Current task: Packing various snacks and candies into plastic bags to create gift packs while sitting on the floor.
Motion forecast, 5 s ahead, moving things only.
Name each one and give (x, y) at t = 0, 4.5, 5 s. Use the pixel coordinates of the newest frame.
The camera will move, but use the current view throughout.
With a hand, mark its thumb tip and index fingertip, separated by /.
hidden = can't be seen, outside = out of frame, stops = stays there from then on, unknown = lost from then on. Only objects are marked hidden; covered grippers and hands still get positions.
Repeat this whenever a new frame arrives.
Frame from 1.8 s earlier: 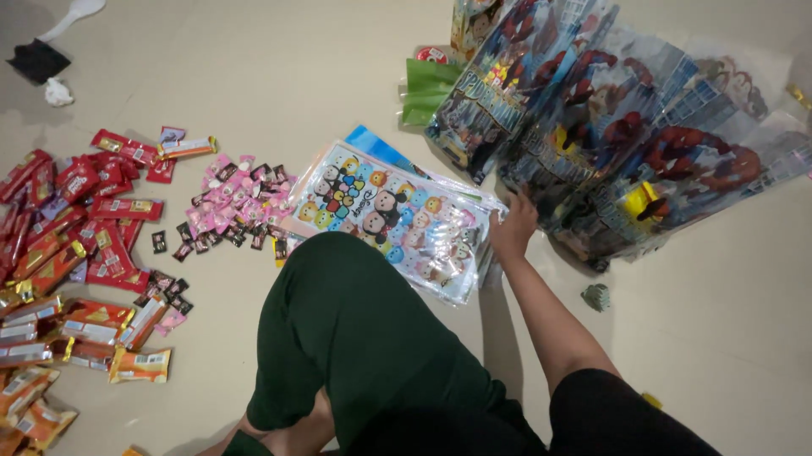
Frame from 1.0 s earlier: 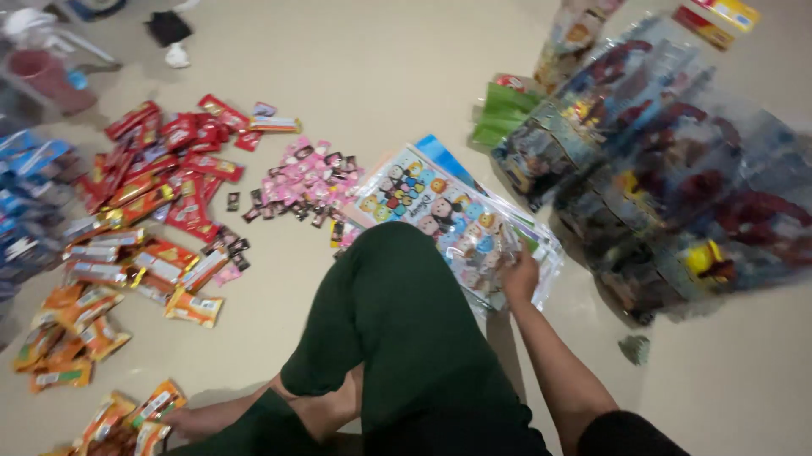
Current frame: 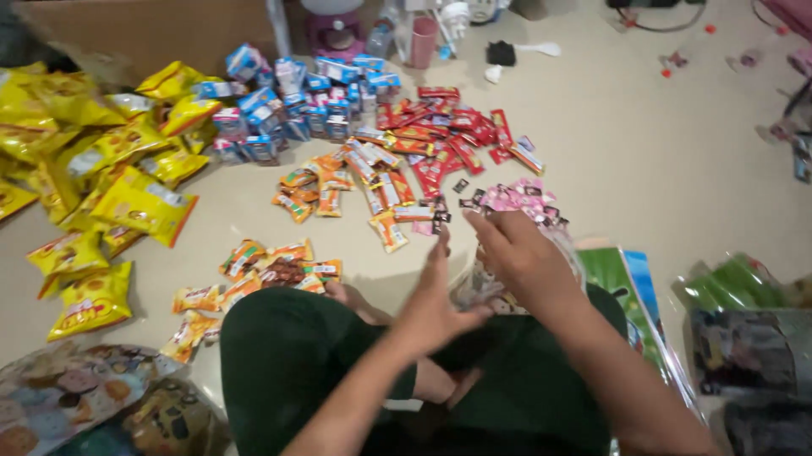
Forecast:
left hand: (487, 316)/(441, 228) (243, 341)/(227, 332) (247, 343)/(237, 337)

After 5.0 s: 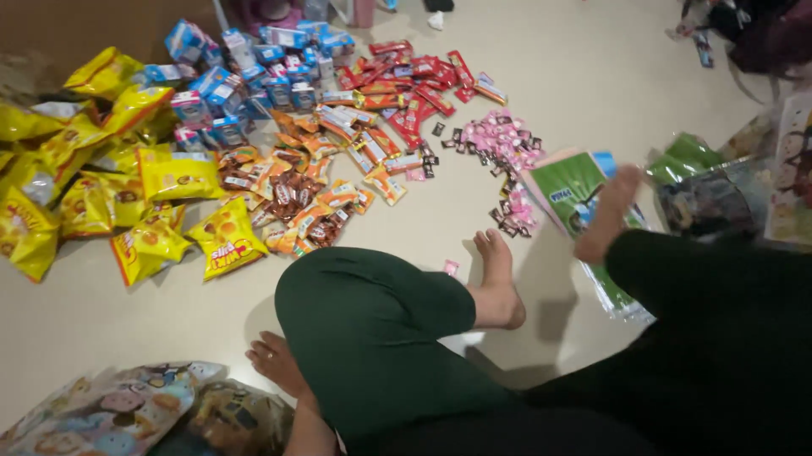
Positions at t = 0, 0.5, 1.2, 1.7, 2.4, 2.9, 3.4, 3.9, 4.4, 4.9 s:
Disney cartoon plastic gift bag: hidden outside (404, 146) (320, 209) (413, 242) (391, 240) (391, 240) hidden hidden hidden
yellow Chiki Balls bag: hidden hidden hidden hidden outside outside outside outside outside (7, 279)
yellow Chiki Balls bag: hidden hidden hidden hidden hidden hidden hidden outside outside (111, 240)
left hand: (272, 337)/(261, 333) (315, 174)/(244, 135) (372, 168)/(362, 146) (287, 222)/(276, 219) (433, 273)/(443, 287) (223, 353)/(192, 349) (234, 345)/(208, 342) (101, 327)/(56, 353) (110, 331)/(62, 357) (92, 326)/(49, 354)

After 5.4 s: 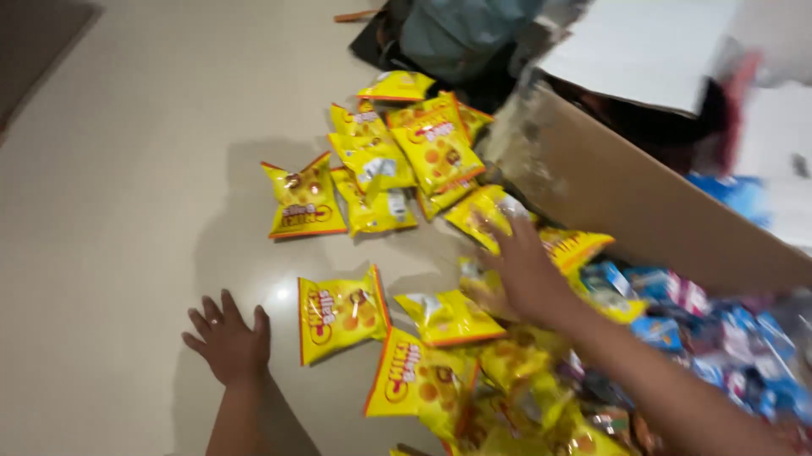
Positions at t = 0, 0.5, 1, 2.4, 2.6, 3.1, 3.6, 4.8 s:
yellow Chiki Balls bag: (304, 200) (304, 200) (255, 227) hidden hidden hidden hidden hidden
yellow Chiki Balls bag: (343, 314) (343, 314) (316, 342) hidden hidden hidden hidden hidden
yellow Chiki Balls bag: (438, 143) (441, 139) (530, 315) hidden hidden hidden hidden hidden
left hand: (258, 311)/(222, 294) (258, 317)/(220, 300) (252, 312)/(206, 299) outside outside outside outside outside
right hand: (466, 284)/(461, 246) (375, 173)/(387, 144) (418, 346)/(430, 306) outside outside outside outside outside

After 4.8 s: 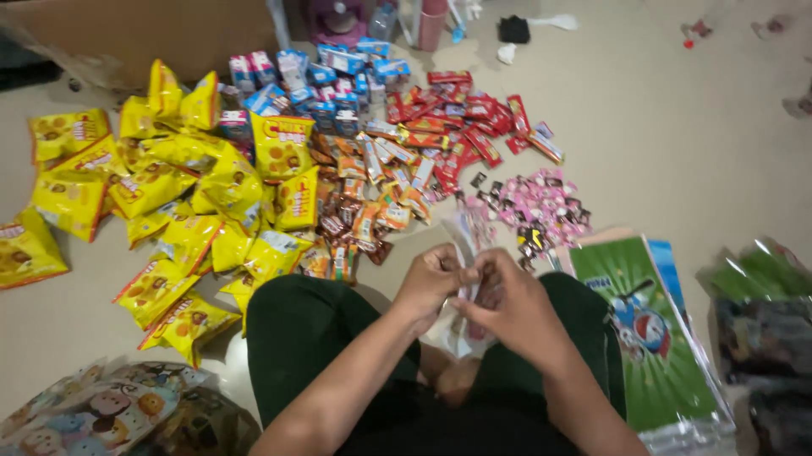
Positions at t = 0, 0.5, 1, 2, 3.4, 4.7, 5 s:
Disney cartoon plastic gift bag: (467, 285) (445, 244) (410, 238) (441, 272) (442, 269) (420, 261) (418, 262)
blue milk carton: (343, 60) (343, 60) (349, 64) (460, 269) hidden hidden hidden
yellow Chiki Balls bag: (232, 187) (232, 187) (232, 187) (232, 187) (232, 187) (257, 194) (305, 225)
left hand: (478, 272)/(461, 269) (402, 232)/(392, 238) (399, 244)/(397, 243) (430, 247)/(424, 224) (395, 269)/(401, 233) (266, 225)/(261, 223) (314, 254)/(289, 223)
right hand: (455, 310)/(475, 271) (396, 164)/(401, 167) (346, 63)/(366, 58) (460, 308)/(481, 261) (507, 285)/(488, 244) (482, 258)/(438, 227) (470, 256)/(442, 229)

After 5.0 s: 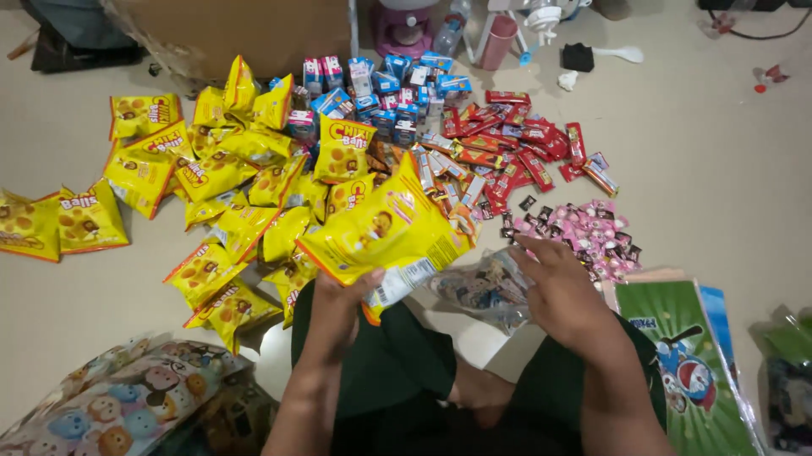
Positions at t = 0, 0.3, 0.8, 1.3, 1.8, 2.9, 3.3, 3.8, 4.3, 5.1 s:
Disney cartoon plastic gift bag: (482, 286) (506, 294) (513, 305) (492, 322) (494, 300) (488, 318) (488, 344) (500, 280) (506, 304) (528, 325)
yellow Chiki Balls bag: (384, 238) (417, 254) (460, 315) (465, 302) (475, 296) (477, 319) (499, 345) (478, 285) (486, 285) (502, 294)
small orange snack packet: hidden hidden hidden hidden (467, 219) (467, 219) (467, 219) (467, 219) (483, 217) (502, 312)
left hand: (392, 269)/(366, 233) (423, 299)/(374, 244) (454, 356)/(409, 276) (461, 324)/(395, 256) (458, 290)/(446, 258) (424, 296)/(455, 272) (417, 341)/(438, 328) (446, 308)/(445, 264) (465, 357)/(464, 279) (498, 342)/(482, 277)
right hand: (537, 288)/(511, 257) (515, 302)/(517, 242) (514, 322)/(517, 241) (512, 330)/(502, 254) (541, 304)/(532, 242) (550, 352)/(539, 326) (568, 367)/(556, 357) (565, 211)/(562, 196) (483, 233)/(482, 212) (602, 303)/(596, 257)

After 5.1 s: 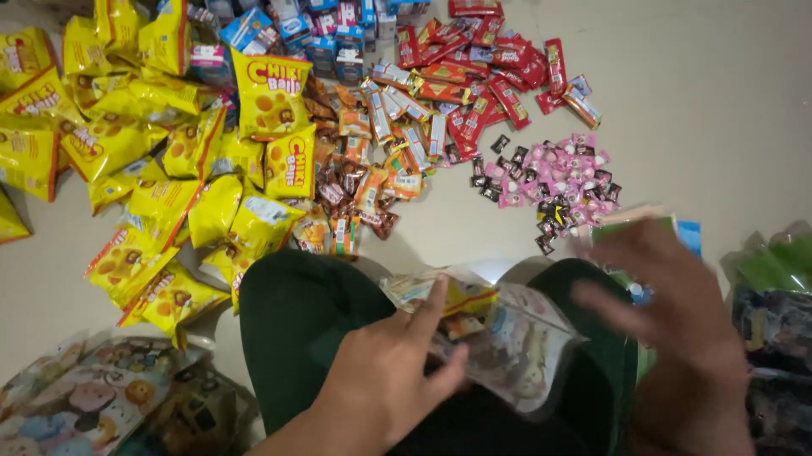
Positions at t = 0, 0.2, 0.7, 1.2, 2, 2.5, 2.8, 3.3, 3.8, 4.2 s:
Disney cartoon plastic gift bag: (495, 332) (494, 304) (469, 289) (461, 263) (487, 277) (471, 265) (478, 278) (495, 318) (484, 325) (454, 303)
yellow Chiki Balls bag: (463, 301) (465, 281) (444, 291) (451, 271) (455, 263) (445, 264) (455, 264) (464, 309) (470, 299) (449, 287)
orange and gold wafer bar: (436, 136) (436, 136) (451, 118) (553, 140) (484, 244) (471, 244) (480, 247) (496, 273) (515, 307) (500, 287)
red snack bar: hidden hidden hidden (477, 114) (477, 114) (468, 133) (543, 117) (557, 273) (502, 310) (480, 310)
left hand: (462, 351)/(441, 275) (436, 302)/(434, 247) (408, 309)/(407, 264) (415, 284)/(412, 223) (439, 301)/(432, 224) (426, 282)/(424, 252) (431, 302)/(429, 229) (449, 336)/(442, 250) (443, 347)/(439, 261) (404, 321)/(398, 241)
right hand: (580, 295)/(575, 245) (518, 181)/(513, 161) (443, 152)/(436, 148) (560, 184)/(589, 175) (569, 135)/(566, 126) (485, 151)/(460, 126) (546, 128)/(556, 112) (591, 270)/(579, 235) (581, 259)/(567, 240) (537, 253)/(546, 254)

